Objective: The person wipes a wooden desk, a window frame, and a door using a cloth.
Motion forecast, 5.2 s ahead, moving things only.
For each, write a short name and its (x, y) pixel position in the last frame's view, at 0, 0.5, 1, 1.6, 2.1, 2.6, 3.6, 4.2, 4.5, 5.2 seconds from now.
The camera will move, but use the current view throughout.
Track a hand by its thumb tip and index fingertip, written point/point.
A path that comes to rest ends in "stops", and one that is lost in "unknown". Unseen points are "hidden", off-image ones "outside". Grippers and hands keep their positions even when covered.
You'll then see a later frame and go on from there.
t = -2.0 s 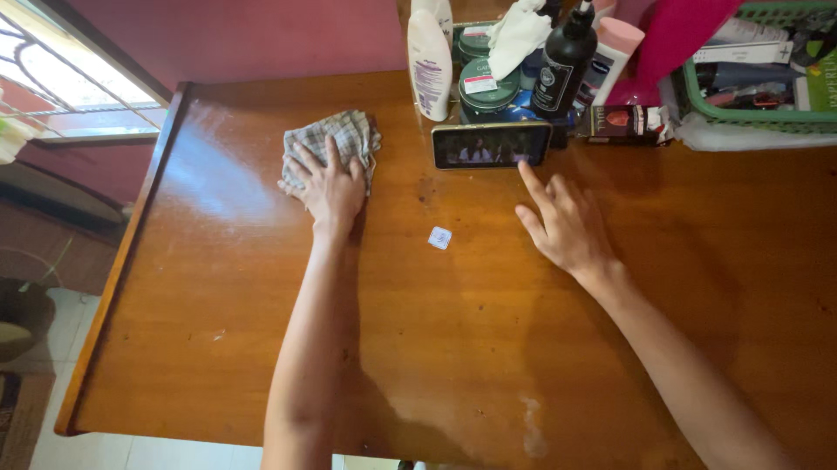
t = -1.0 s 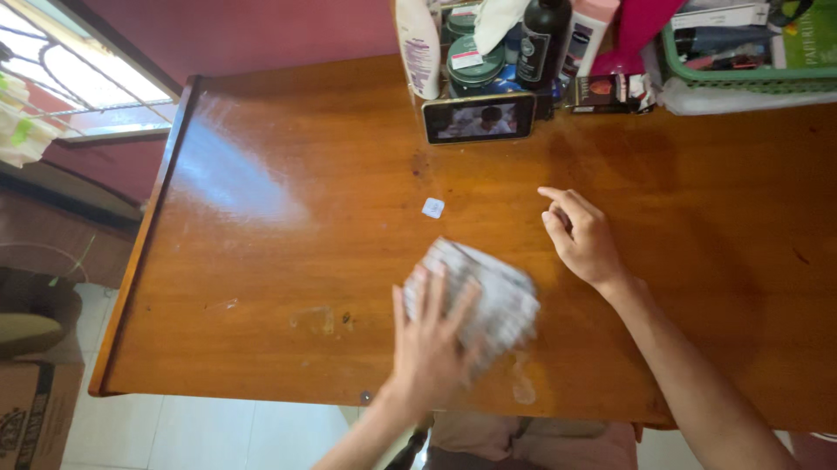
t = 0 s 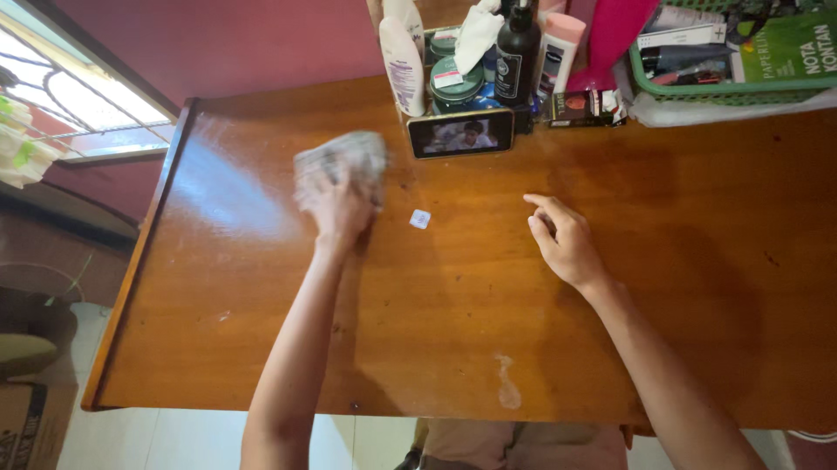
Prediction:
gray and white checked cloth: (340, 170) (489, 280) (680, 252) (585, 235) (523, 368) (543, 258) outside (689, 302) outside (771, 292)
left hand: (364, 185)/(341, 160) (408, 232)/(408, 226) (425, 229)/(422, 218) (421, 239)/(425, 222) (423, 241)/(428, 223) (423, 238)/(425, 224) (613, 258)/(621, 237) (540, 239)/(550, 232) (452, 246)/(461, 239) (438, 242)/(444, 235)
right hand: (531, 221)/(528, 200) (460, 308)/(449, 260) (633, 248)/(647, 213) (548, 241)/(546, 206) (530, 392)/(499, 359) (528, 273)/(527, 231) outside (636, 338)/(647, 290) outside (718, 304)/(735, 267)

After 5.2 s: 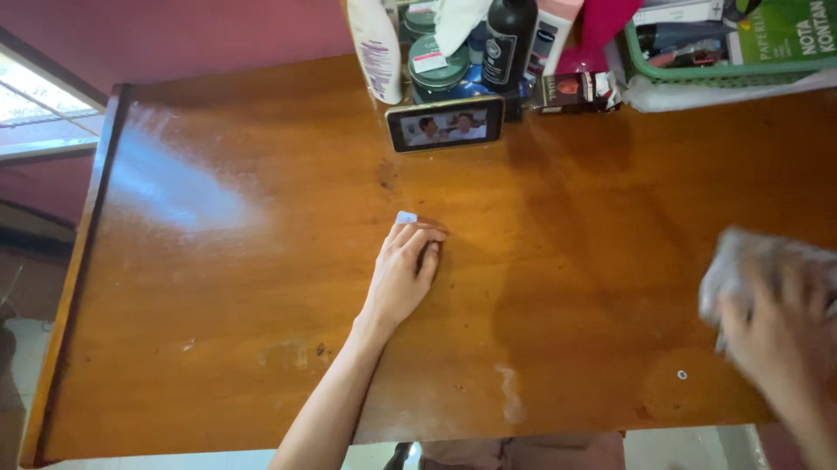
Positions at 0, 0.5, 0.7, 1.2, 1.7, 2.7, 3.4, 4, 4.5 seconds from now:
gray and white checked cloth: (769, 285) (555, 202) (605, 173) (686, 250) (527, 344) (688, 212) (614, 197) (769, 221) (541, 321)
left hand: (433, 245)/(440, 238) (428, 244)/(435, 237) (425, 242)/(432, 235) (430, 244)/(437, 237) (428, 244)/(436, 237) (427, 244)/(434, 237) (423, 242)/(431, 236) (424, 239)/(432, 234) (405, 232)/(414, 228)
right hand: (716, 296)/(733, 259) (521, 211)/(521, 172) (548, 175)/(560, 140) (648, 272)/(649, 237) (507, 385)/(485, 341) (629, 223)/(642, 190) (559, 222)/(569, 185) (682, 208)/(713, 178) (537, 356)/(517, 312)

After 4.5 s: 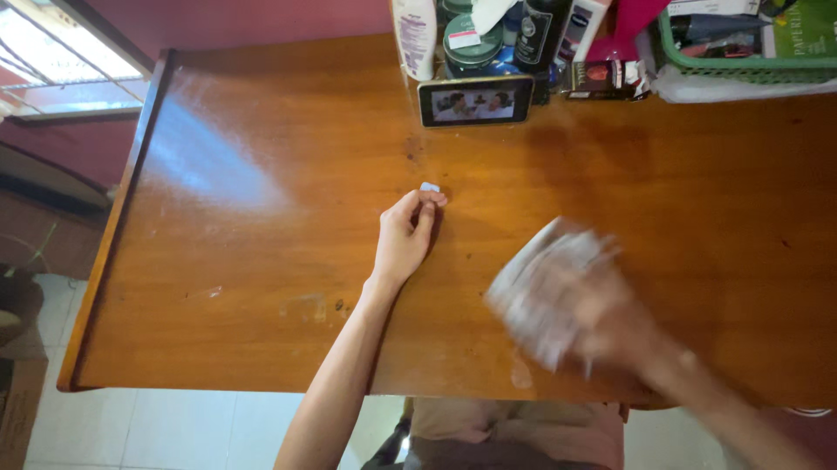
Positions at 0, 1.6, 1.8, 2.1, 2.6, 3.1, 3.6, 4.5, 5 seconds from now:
gray and white checked cloth: (555, 294) hidden hidden (135, 244) (175, 301) (424, 330) (180, 157) (432, 312) (315, 204)
left hand: (430, 202)/(438, 199) (223, 97)/(195, 80) unknown
right hand: (548, 328)/(532, 283) (325, 248)/(311, 224) (331, 245)/(317, 227) (374, 237)/(366, 223) (474, 247)/(469, 240) (480, 238)/(472, 231) (468, 250)/(458, 236) (488, 226)/(477, 226) (519, 199)/(496, 214)

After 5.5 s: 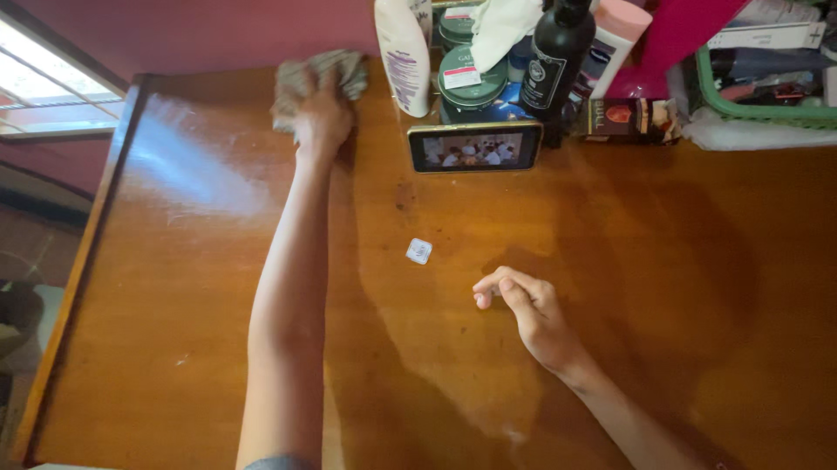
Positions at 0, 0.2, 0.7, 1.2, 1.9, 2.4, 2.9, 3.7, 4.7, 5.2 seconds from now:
gray and white checked cloth: (319, 89) (344, 74) (412, 357) (303, 175) (425, 375) (292, 181) (307, 251) (317, 159) (448, 266) (604, 237)
left hand: (344, 102)/(336, 68) (367, 95)/(346, 56) (416, 402)/(421, 348) (334, 189)/(321, 155) (427, 419)/(426, 361) (323, 193)/(303, 161) (338, 276)/(310, 235) (339, 176)/(323, 143) (463, 278)/(446, 241) (309, 226)/(310, 218)
right hand: (504, 279)/(480, 297) (512, 276)/(483, 289) (537, 261)/(502, 273) (554, 254)/(518, 267) (560, 251)/(522, 265) (564, 248)/(525, 262) (563, 247)/(524, 262) (569, 246)/(529, 261) (591, 249)/(571, 230) (519, 246)/(549, 194)

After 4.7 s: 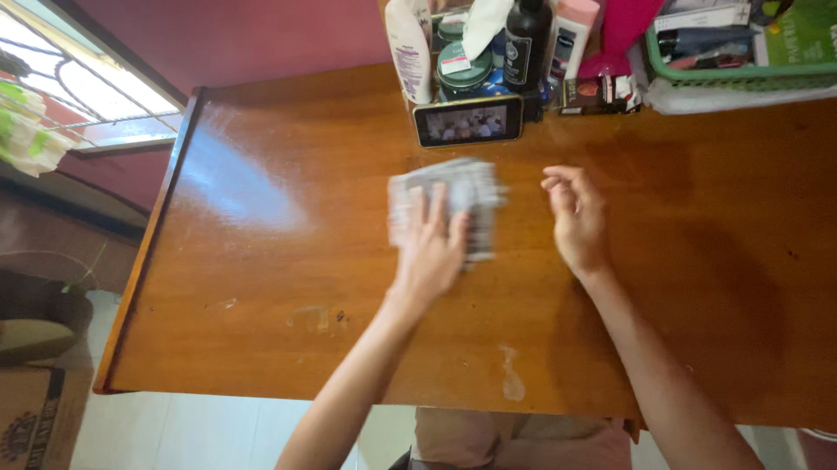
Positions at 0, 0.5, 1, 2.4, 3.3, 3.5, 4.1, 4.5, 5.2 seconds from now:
gray and white checked cloth: (445, 211) (575, 186) (568, 179) (646, 221) (558, 268) (653, 299) (581, 345) (743, 209) (677, 189)
left hand: (457, 219)/(443, 192) (333, 188)/(334, 183) (345, 193)/(349, 191) (473, 205)/(473, 197) (467, 204)/(471, 196) (469, 204)/(472, 197) stops
right hand: (557, 186)/(543, 176) (506, 200)/(529, 156) (501, 190)/(531, 147) (587, 240)/(605, 198) (527, 306)/(526, 256) (617, 321)/(612, 298) (552, 387)/(543, 330) (659, 202)/(707, 164) (612, 205)/(639, 161)

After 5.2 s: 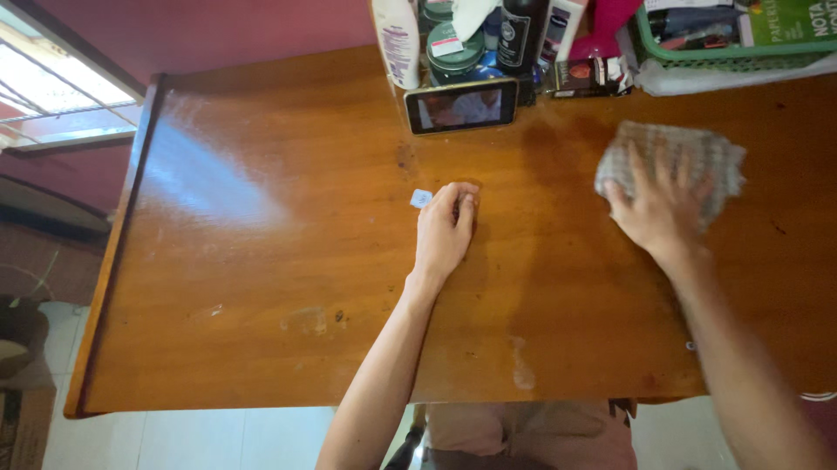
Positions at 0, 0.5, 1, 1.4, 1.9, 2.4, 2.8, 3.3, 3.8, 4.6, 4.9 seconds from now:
gray and white checked cloth: (670, 170) (638, 159) (678, 244) (618, 307) outside (672, 299) outside (577, 318) (801, 191) (804, 252) hidden
left hand: (470, 195)/(474, 189) (467, 194)/(471, 187) (468, 195)/(473, 188) (565, 212)/(574, 200) (577, 194)/(578, 192) (571, 195)/(575, 197) (488, 206)/(491, 203) (411, 213)/(418, 209) stops
right hand: (606, 188)/(631, 142) (568, 172)/(589, 134) (612, 280)/(627, 225) (568, 343)/(581, 287) outside (629, 335)/(635, 279) outside (544, 365)/(535, 307) (726, 167)/(769, 145) (710, 301)/(726, 250) unknown

